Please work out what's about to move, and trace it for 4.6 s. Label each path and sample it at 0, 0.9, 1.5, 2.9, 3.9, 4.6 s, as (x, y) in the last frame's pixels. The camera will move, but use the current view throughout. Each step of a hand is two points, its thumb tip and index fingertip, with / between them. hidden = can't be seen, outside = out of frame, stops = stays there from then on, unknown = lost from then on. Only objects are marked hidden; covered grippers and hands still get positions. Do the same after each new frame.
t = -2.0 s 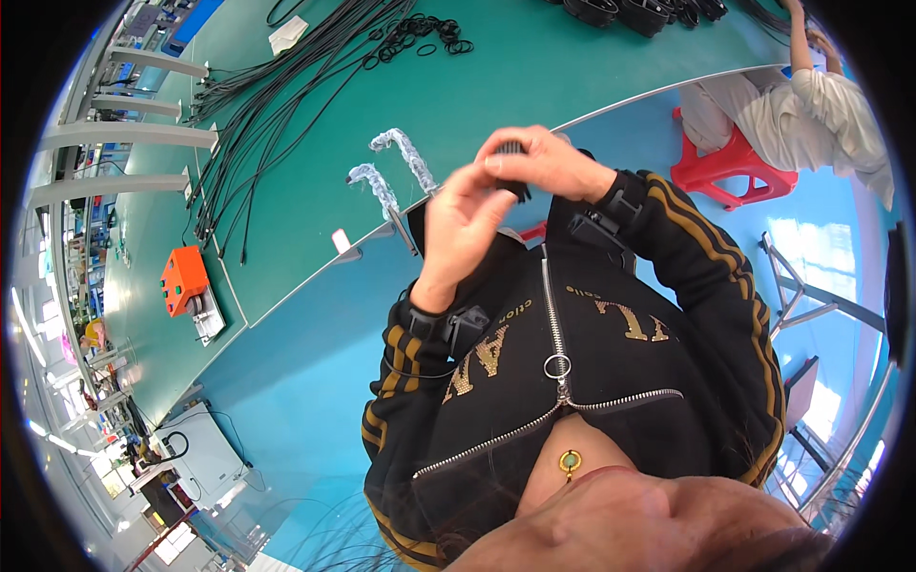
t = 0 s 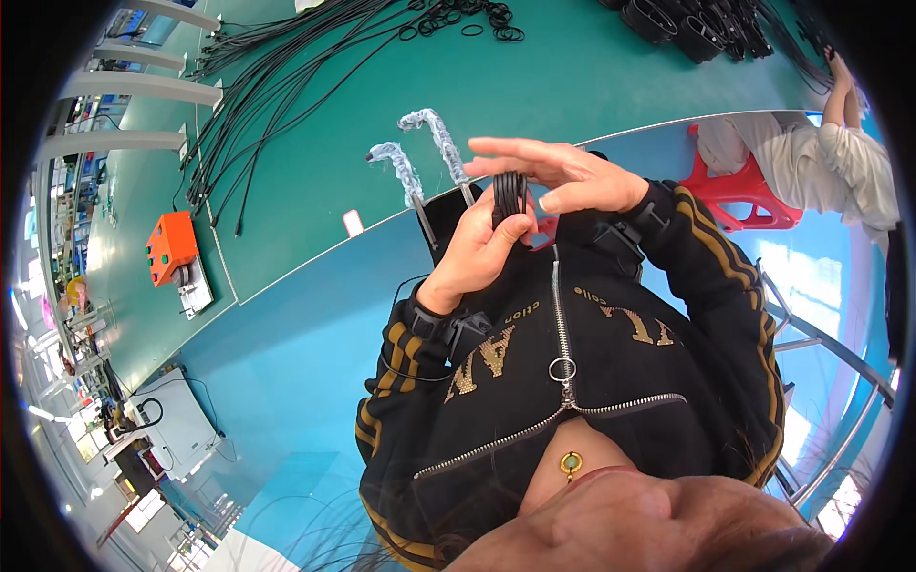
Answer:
black cable: (510, 199) (499, 177) (397, 152) (499, 162) (517, 165) (523, 144)
black rubber band: (472, 30) (472, 30) (442, 79) (500, 179) (518, 172) hidden
left hand: (530, 217)/(534, 219) (519, 208)/(521, 203) (427, 154)/(431, 157) (519, 187)/(526, 189) (501, 177)/(513, 172) (519, 178)/(522, 161)
right hand: (518, 203)/(481, 169) (479, 190)/(459, 180) (452, 73)/(455, 71) (532, 172)/(509, 157) (523, 144)/(508, 135) (529, 140)/(509, 127)

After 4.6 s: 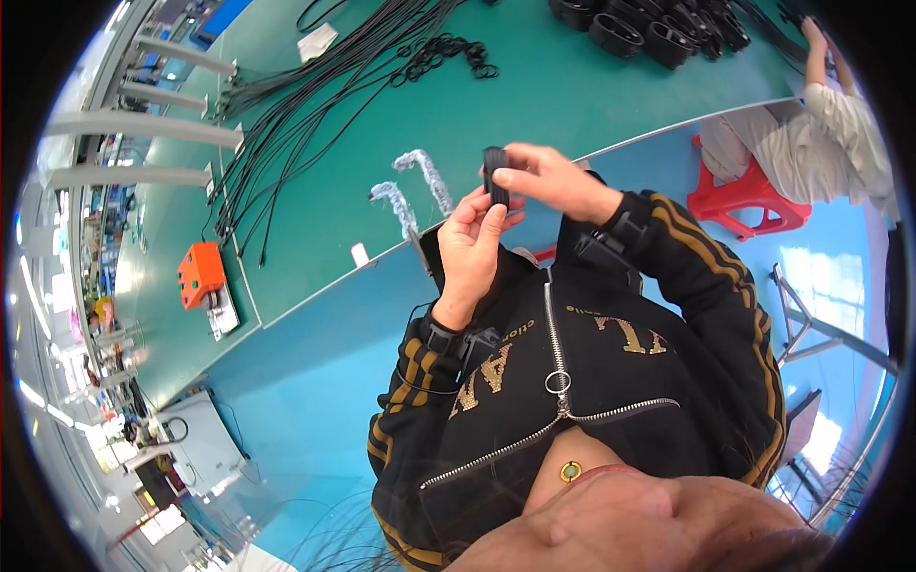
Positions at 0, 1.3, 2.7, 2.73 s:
black cable: (495, 176) (755, 53) hidden hidden
left hand: (494, 207)/(498, 191) (503, 194)/(513, 194) (317, 95)/(310, 97) (311, 95)/(300, 96)
right hand: (498, 172)/(482, 162) (744, 50)/(753, 50) (360, 57)/(355, 51) (356, 43)/(349, 38)

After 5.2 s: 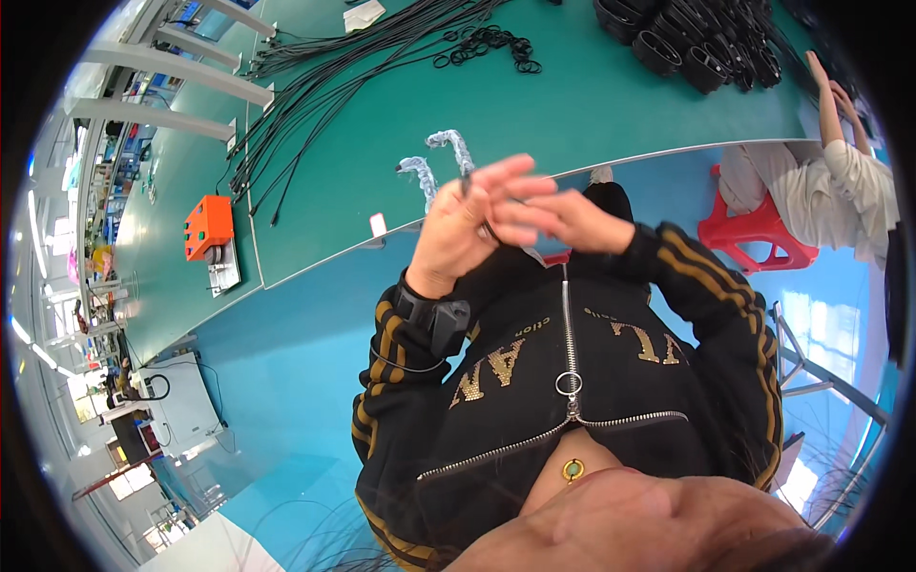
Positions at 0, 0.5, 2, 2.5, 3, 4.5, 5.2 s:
black cable: (479, 212) (512, 219) (473, 193) (508, 198) (523, 194) (504, 178) (413, 159)
left hand: (485, 184)/(531, 168) (520, 219)/(561, 204) (459, 160)/(497, 139) (523, 193)/(542, 189) (549, 219)/(559, 214) (519, 209)/(525, 205) (429, 165)/(437, 163)
right hand: (530, 224)/(531, 220) (535, 204)/(526, 191) (549, 233)/(542, 225) (541, 184)/(535, 169) (514, 210)/(495, 205) (485, 197)/(468, 186) (434, 64)/(437, 60)

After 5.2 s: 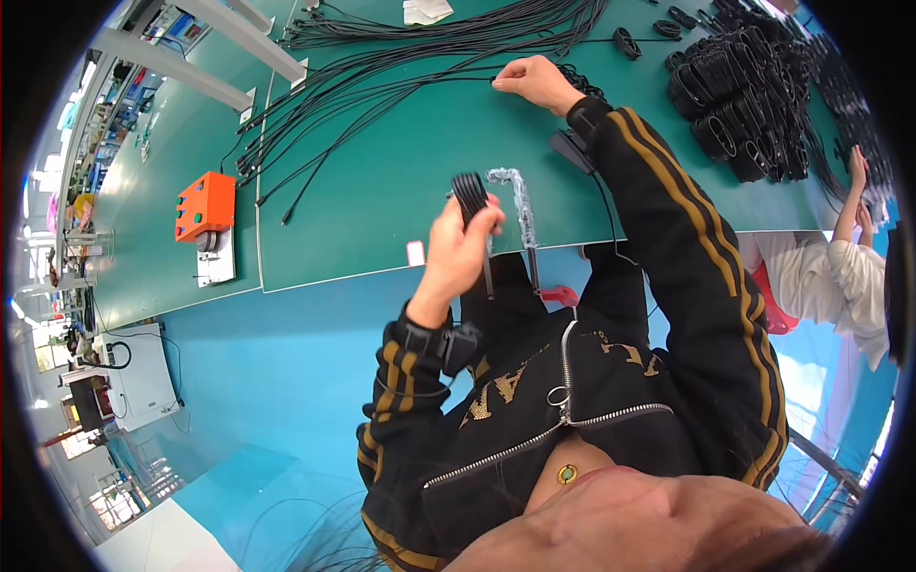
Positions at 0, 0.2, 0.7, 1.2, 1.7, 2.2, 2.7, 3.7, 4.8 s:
black cable: (471, 196) (440, 124) (485, 108) (496, 110) (490, 100) (530, 102) (534, 114) (543, 124) (574, 181)
black rubber band: hidden hidden hidden (535, 120) (546, 113) (554, 128) (556, 140) (571, 147) hidden
black rubber band: (495, 83) (489, 106) (557, 160) stops
left hand: (489, 208)/(495, 206) (468, 134)/(469, 135) (507, 121)/(496, 123) (517, 125)/(508, 127) (509, 111)/(502, 121) (544, 126)/(533, 126) (550, 141)/(539, 142) (555, 149)/(543, 148) (571, 210)/(573, 198)
right hand: (497, 89)/(498, 84) (501, 108)/(500, 107) (531, 110)/(528, 111) (537, 121)/(529, 114) (551, 111)/(548, 109) (558, 128)/(561, 130) (557, 133)/(557, 133) (579, 141)/(577, 146) (589, 197)/(553, 150)

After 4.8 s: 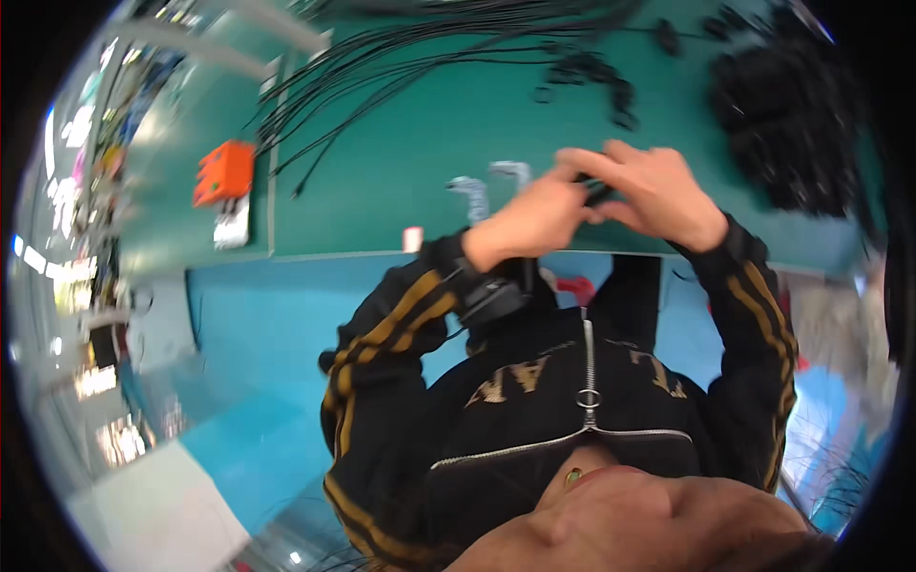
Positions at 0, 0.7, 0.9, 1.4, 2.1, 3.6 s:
black cable: (594, 189) (585, 217) (597, 234) (606, 253) (607, 242) (832, 182)
left hand: (588, 218)/(592, 205) (592, 252)/(594, 250) (604, 267)/(610, 258) (590, 260)/(596, 243) (599, 269)/(601, 261) (584, 262)/(588, 260)
right hand: (607, 209)/(572, 154) (628, 217)/(616, 187) (610, 225)/(598, 207) (620, 233)/(612, 220) (620, 219)/(616, 206) (826, 176)/(836, 177)

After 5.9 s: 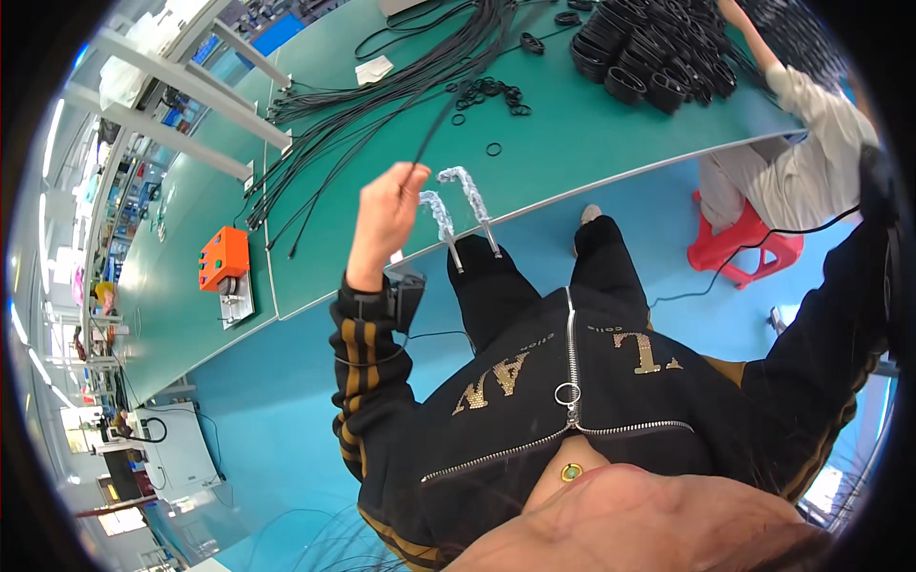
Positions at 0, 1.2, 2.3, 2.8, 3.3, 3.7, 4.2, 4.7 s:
black cable: (434, 129) (525, 207) (498, 216) (498, 222) (513, 216) (509, 207) (504, 213) (494, 203)
left hand: (419, 175)/(421, 178) (535, 200)/(560, 229) (483, 177)/(507, 163) (500, 192)/(533, 184) (520, 212)/(552, 207) (522, 204)/(528, 186) (510, 208)/(540, 210) (505, 192)/(514, 179)

